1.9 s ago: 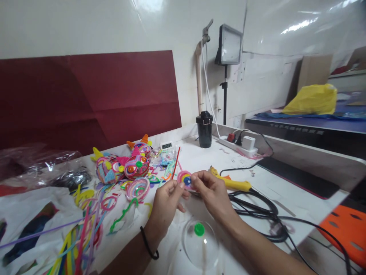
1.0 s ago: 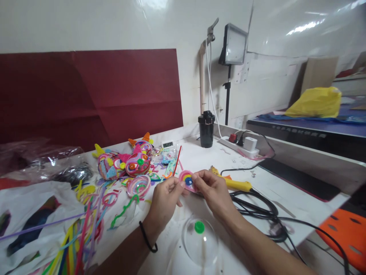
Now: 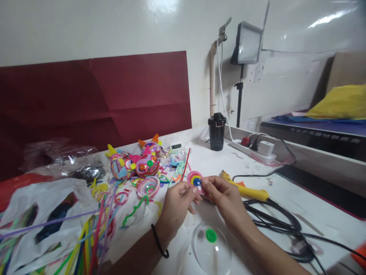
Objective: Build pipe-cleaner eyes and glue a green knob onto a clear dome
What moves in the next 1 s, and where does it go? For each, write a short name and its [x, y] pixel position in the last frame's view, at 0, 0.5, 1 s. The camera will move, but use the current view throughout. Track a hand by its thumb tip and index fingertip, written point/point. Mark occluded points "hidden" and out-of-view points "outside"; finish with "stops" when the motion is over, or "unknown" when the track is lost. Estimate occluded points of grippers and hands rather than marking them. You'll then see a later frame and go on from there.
left hand: [198, 188]/[197, 195] [196, 186]/[195, 194] [197, 179]/[195, 187]

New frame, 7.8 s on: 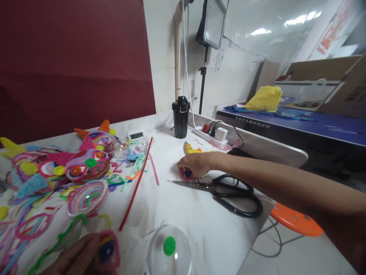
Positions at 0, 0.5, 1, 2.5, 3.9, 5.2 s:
pink pipe-cleaner eye with blue bead: hidden hidden [107, 249] [102, 259] [111, 257] [119, 269]
pink pipe-cleaner eye with blue bead: [186, 173] [186, 174] [186, 165] [195, 206] [151, 210] [156, 215]
right hand: [186, 179]/[182, 174] [183, 177]/[180, 173] [184, 174]/[187, 168] [191, 211]/[194, 210] [156, 202]/[152, 198] [157, 196]/[157, 190]

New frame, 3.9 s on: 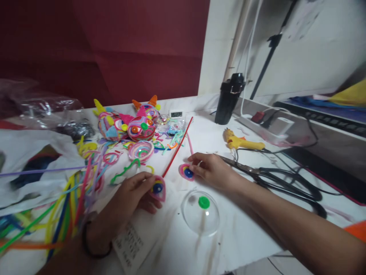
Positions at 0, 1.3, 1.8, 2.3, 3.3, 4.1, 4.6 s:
pink pipe-cleaner eye with blue bead: [158, 188] [162, 197] [162, 197] [162, 197] [160, 194] stops
pink pipe-cleaner eye with blue bead: [187, 172] [191, 177] [191, 177] [191, 177] [191, 173] [194, 170] [195, 167]
right hand: [192, 167]/[188, 164] [194, 163]/[194, 159] [200, 163]/[197, 165] [196, 168]/[193, 171] [193, 178]/[184, 164] [189, 166]/[186, 161] [188, 164]/[185, 160]

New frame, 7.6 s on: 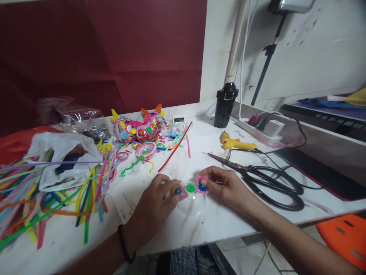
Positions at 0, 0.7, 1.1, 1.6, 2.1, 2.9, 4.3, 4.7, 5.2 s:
left hand: [179, 194]/[183, 187] [178, 195]/[187, 189] [181, 195]/[188, 188] [182, 195]/[188, 190] [183, 194]/[190, 191] [183, 194]/[188, 190] [184, 203]/[186, 187] [182, 202]/[184, 185] [181, 201]/[184, 184]
right hand: [200, 181]/[200, 181] [201, 179]/[200, 180] [201, 179]/[200, 181] [201, 180]/[201, 182] [202, 185]/[198, 186] [201, 190]/[200, 188] [202, 197]/[202, 195] [207, 193]/[205, 186] [193, 217]/[195, 185]

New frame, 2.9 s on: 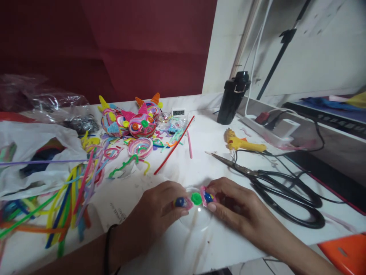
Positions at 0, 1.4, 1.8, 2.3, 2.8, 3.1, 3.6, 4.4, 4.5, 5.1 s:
pink pipe-cleaner eye with blue bead: [182, 202] [181, 206] [181, 204] [180, 205] [177, 209] [178, 207] [178, 203] [177, 189] stops
pink pipe-cleaner eye with blue bead: [207, 197] [214, 208] [218, 201] [219, 197] hidden hidden hidden [234, 226] stops
clear plastic dome with green knob: [195, 210] [195, 210] [195, 210] [197, 216] [192, 218] [193, 214] [196, 214] [194, 196] [194, 197] [197, 196]
left hand: [186, 208]/[193, 203] [187, 219]/[189, 197] [184, 217]/[185, 193] [183, 215]/[186, 193] [173, 225]/[185, 196] [174, 218]/[183, 198] [178, 219]/[185, 194] [179, 205]/[184, 177] [179, 204]/[185, 176] [175, 197]/[186, 174]
right hand: [209, 204]/[206, 200] [211, 215]/[209, 209] [216, 207]/[212, 197] [199, 239]/[203, 200] [189, 236]/[188, 190] [187, 233]/[189, 186] [191, 234]/[197, 184] [190, 218]/[192, 169] [188, 219]/[191, 168] [190, 195]/[190, 166]

